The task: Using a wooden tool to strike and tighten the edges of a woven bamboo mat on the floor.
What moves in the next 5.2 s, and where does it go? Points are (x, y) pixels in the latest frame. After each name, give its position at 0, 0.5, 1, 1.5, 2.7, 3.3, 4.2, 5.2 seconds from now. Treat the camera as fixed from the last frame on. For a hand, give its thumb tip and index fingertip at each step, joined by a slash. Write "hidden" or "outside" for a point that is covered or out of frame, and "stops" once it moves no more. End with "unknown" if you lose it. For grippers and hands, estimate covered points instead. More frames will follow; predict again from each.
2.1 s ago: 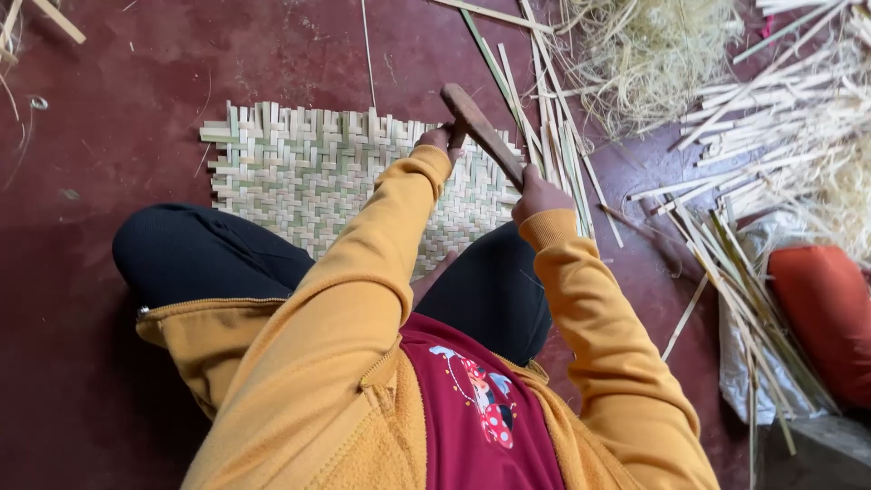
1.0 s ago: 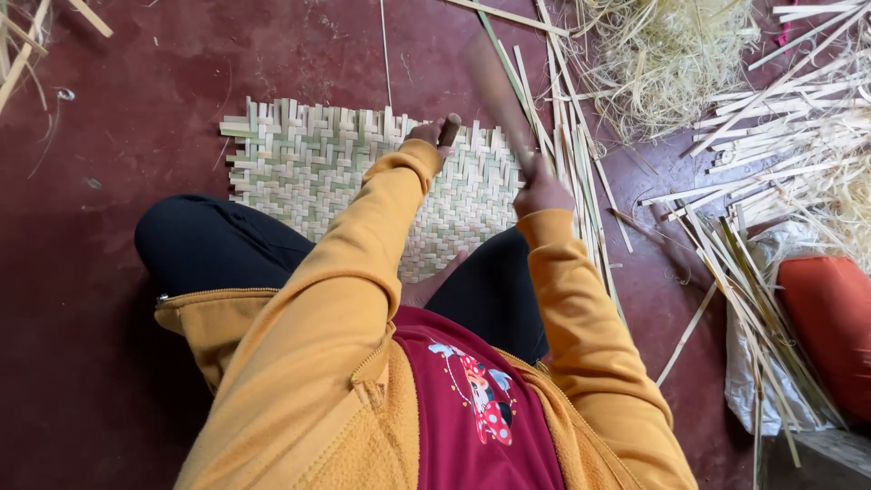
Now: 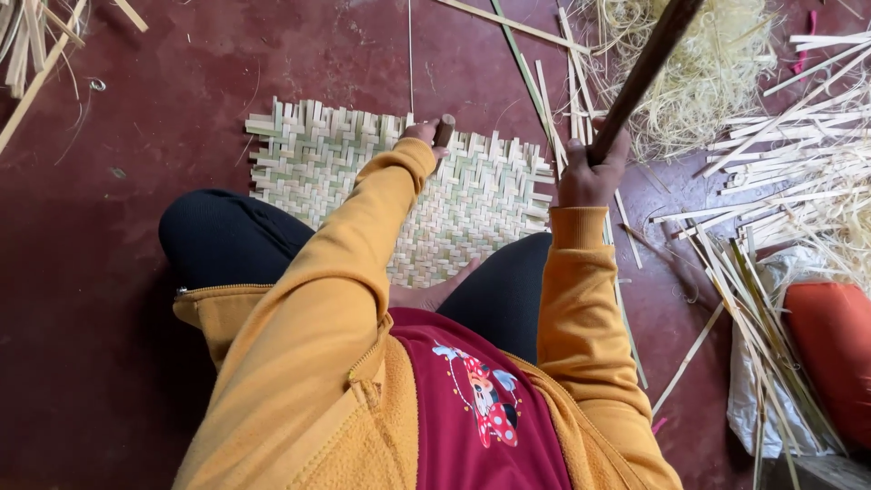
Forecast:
long flat wooden mallet: (645, 71) (471, 133) (584, 58) (463, 119) (479, 63) (414, 87) (485, 127) (425, 176)
short wooden peg: (442, 133) (443, 134) (434, 130) (433, 123) (402, 112) (386, 117) (267, 126) (261, 143)
left hand: (450, 151)/(441, 125) (451, 156)/(441, 133) (437, 149)/(432, 126) (439, 149)/(432, 129) (409, 129)/(399, 104) (395, 136)/(381, 108) (257, 110)/(250, 119) (278, 136)/(261, 148)
right hand: (576, 141)/(594, 118) (515, 196)/(515, 182) (549, 137)/(559, 108) (506, 185)/(505, 171) (502, 154)/(505, 138) (470, 158)/(468, 148) (465, 199)/(474, 203) (433, 240)/(443, 228)

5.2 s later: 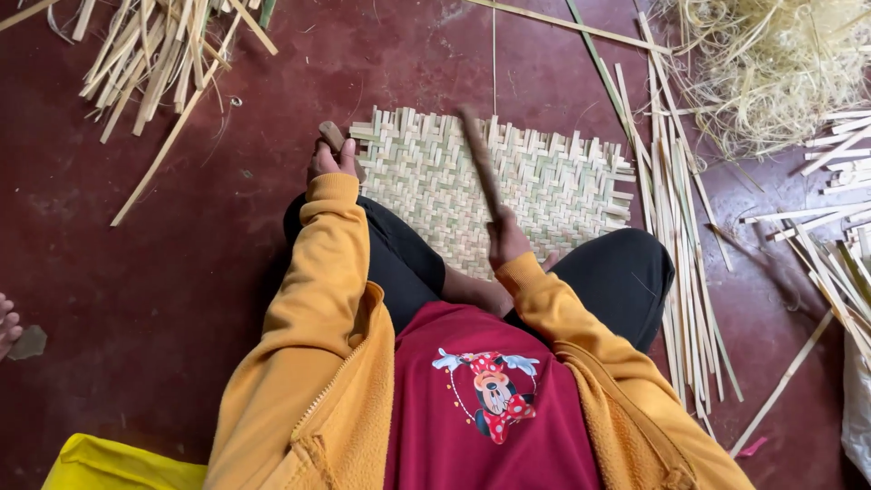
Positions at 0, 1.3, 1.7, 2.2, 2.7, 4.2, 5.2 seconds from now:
long flat wooden mallet: (480, 166) (510, 207) (478, 41) (441, 81) (452, 86) (562, 35) (586, 71)
short wooden peg: (338, 143) (403, 119) (411, 121) (415, 121) (409, 121) (441, 133) (458, 135)
left hand: (352, 136)/(337, 148) (412, 134)/(401, 103) (416, 133)/(409, 106) (420, 136)/(407, 122) (420, 142)/(403, 114) (447, 144)/(439, 125) (466, 145)/(457, 119)
right hand: (489, 226)/(498, 215) (517, 257)/(525, 226) (491, 109)/(504, 84) (493, 131)/(496, 116) (498, 139)/(497, 129) (573, 108)/(569, 83) (580, 133)/(584, 106)

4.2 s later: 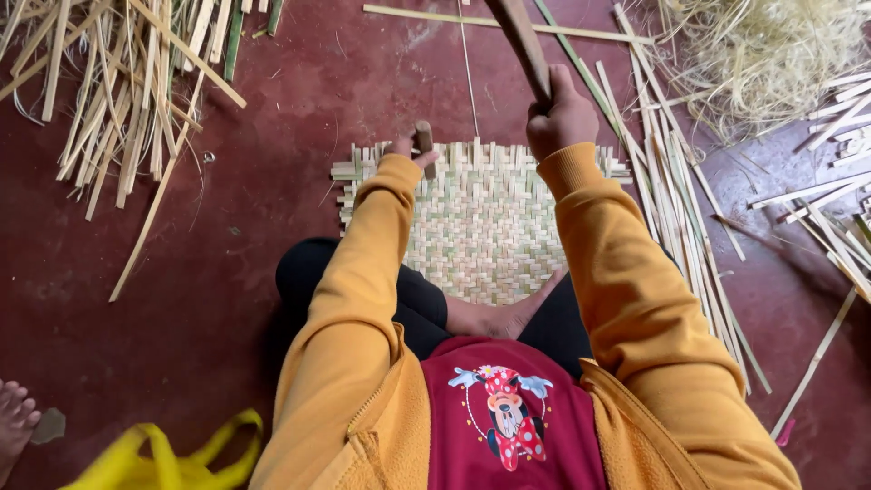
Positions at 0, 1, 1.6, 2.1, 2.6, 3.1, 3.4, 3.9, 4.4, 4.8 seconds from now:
long flat wooden mallet: (521, 34) (556, 64) (470, 117) (548, 91) (591, 77) (484, 145) (557, 146) (484, 204) (499, 204) (491, 198)
short wooden peg: (426, 147) (443, 146) (443, 153) (445, 142) (459, 153) (456, 160) (438, 164) (379, 197) (402, 194) (398, 191)
left hand: (434, 157)/(422, 139) (452, 155)/(439, 130) (452, 168)/(445, 146) (455, 152)/(444, 133) (465, 164)/(456, 137) (470, 169)/(455, 155) (447, 161)/(431, 153) (385, 189)/(365, 197) (399, 181)/(386, 185) (398, 179)/(384, 181)
right hand: (548, 107)/(538, 82) (562, 129)/(561, 101) (532, 142)/(530, 140) (568, 148)/(566, 128) (571, 119)/(594, 91) (534, 195)/(523, 164) (540, 208)/(546, 203) (502, 255)/(513, 248) (501, 250)/(512, 243) (492, 250)/(504, 248)

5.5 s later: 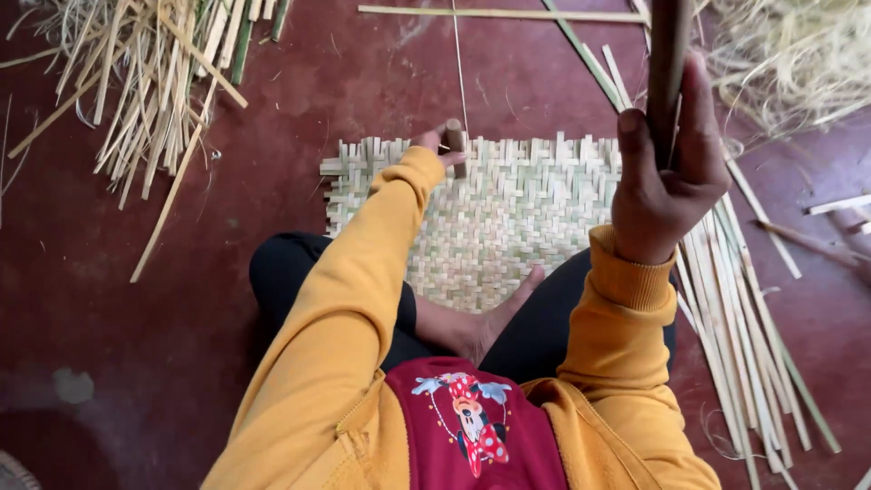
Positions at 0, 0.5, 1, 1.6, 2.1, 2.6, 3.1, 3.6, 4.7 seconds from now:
long flat wooden mallet: (668, 48) (690, 60) (513, 64) (548, 40) (751, 99) (641, 83) (757, 126) (761, 126) (766, 118)
short wooden peg: (456, 146) (456, 143) (451, 144) (451, 146) (473, 149) (474, 149) (501, 148) (499, 152) (520, 153)
left hand: (459, 160)/(457, 130) (461, 156)/(456, 130) (456, 156)/(451, 137) (458, 152)/(453, 136) (476, 161)/(474, 146) (479, 162)/(475, 143) (506, 162)/(505, 147) (505, 164)/(501, 146) (528, 164)/(521, 148)
right hand: (627, 112)/(700, 68) (636, 82)/(721, 32) (568, 97)/(565, 83) (588, 98)/(594, 72) (718, 90)/(742, 87) (630, 100)/(648, 66) (712, 111)/(764, 154) (723, 110)/(779, 95) (724, 104)/(750, 90)

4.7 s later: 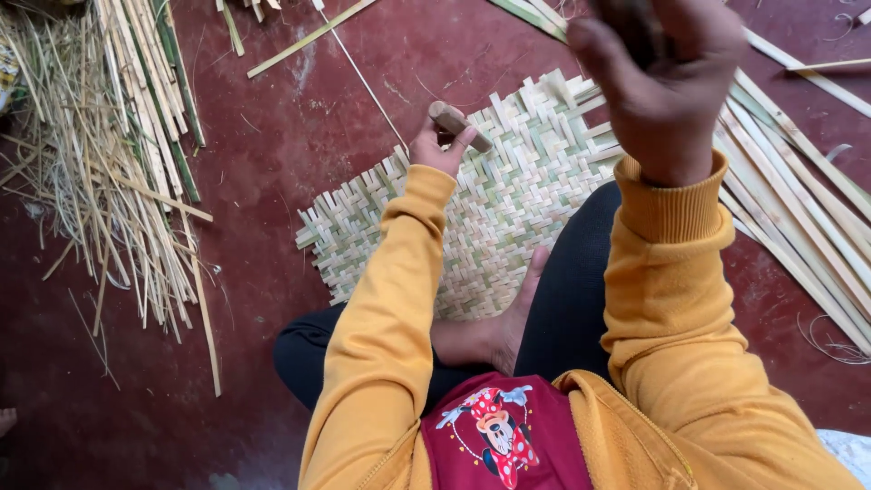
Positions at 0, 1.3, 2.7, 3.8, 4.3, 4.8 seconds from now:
long flat wooden mallet: (634, 20) (530, 26) (683, 21) (693, 1) (591, 22) (503, 45)
short wooden peg: (459, 127) (473, 126) (497, 109) (509, 102) (518, 104) (508, 106)
left hand: (472, 134)/(458, 119) (485, 138)/(473, 112) (510, 121)/(489, 86) (524, 117)/(506, 86) (530, 118)/(515, 88) (523, 120)/(510, 100)
right hand: (572, 29)/outside (563, 72)/(571, 12) (605, 24)/(649, 35) (644, 6)/outside (604, 60)/(606, 0) (584, 94)/(564, 24)

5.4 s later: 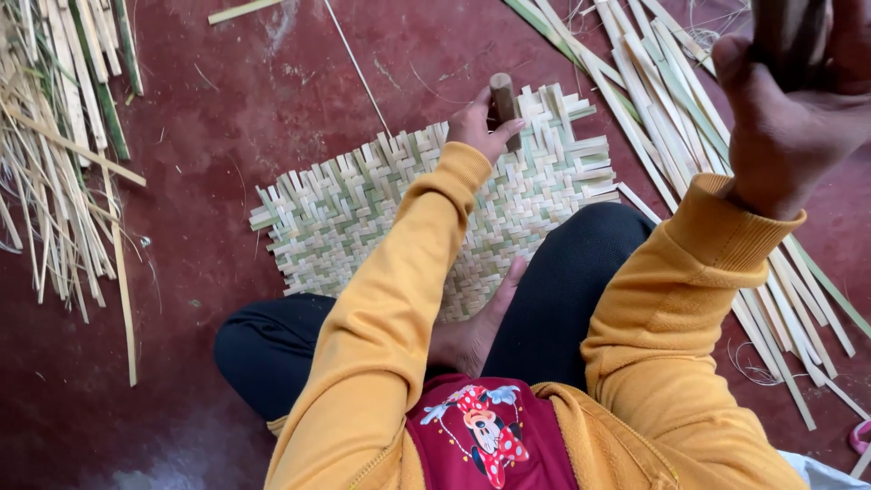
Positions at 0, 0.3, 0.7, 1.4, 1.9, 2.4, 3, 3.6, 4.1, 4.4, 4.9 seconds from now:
long flat wooden mallet: (789, 27) (785, 28) (794, 28) (694, 16) (668, 12) (522, 96) (653, 9) (588, 12) (499, 84) outside (469, 37)
short wooden peg: (506, 110) (502, 117) (500, 116) (504, 111) (503, 109) (504, 126) (468, 117) (476, 114) (467, 120) (444, 125) (443, 124)
left hand: (517, 128)/(504, 94) (515, 133)/(502, 105) (513, 131)/(498, 98) (515, 129)/(500, 93) (514, 129)/(500, 94) (510, 132)/(495, 112) (479, 133)/(467, 112) (486, 131)/(471, 118) (478, 135)/(467, 124) (453, 141)/(442, 115) (455, 145)/(445, 121)
right hand: (725, 45)/outside (720, 49)/outside (722, 46)/outside (663, 65)/outside (633, 66)/outside (609, 128)/(587, 79) (630, 70)/outside (587, 93)/(601, 69) (564, 130)/(566, 63) (622, 51)/outside (548, 107)/(551, 60)

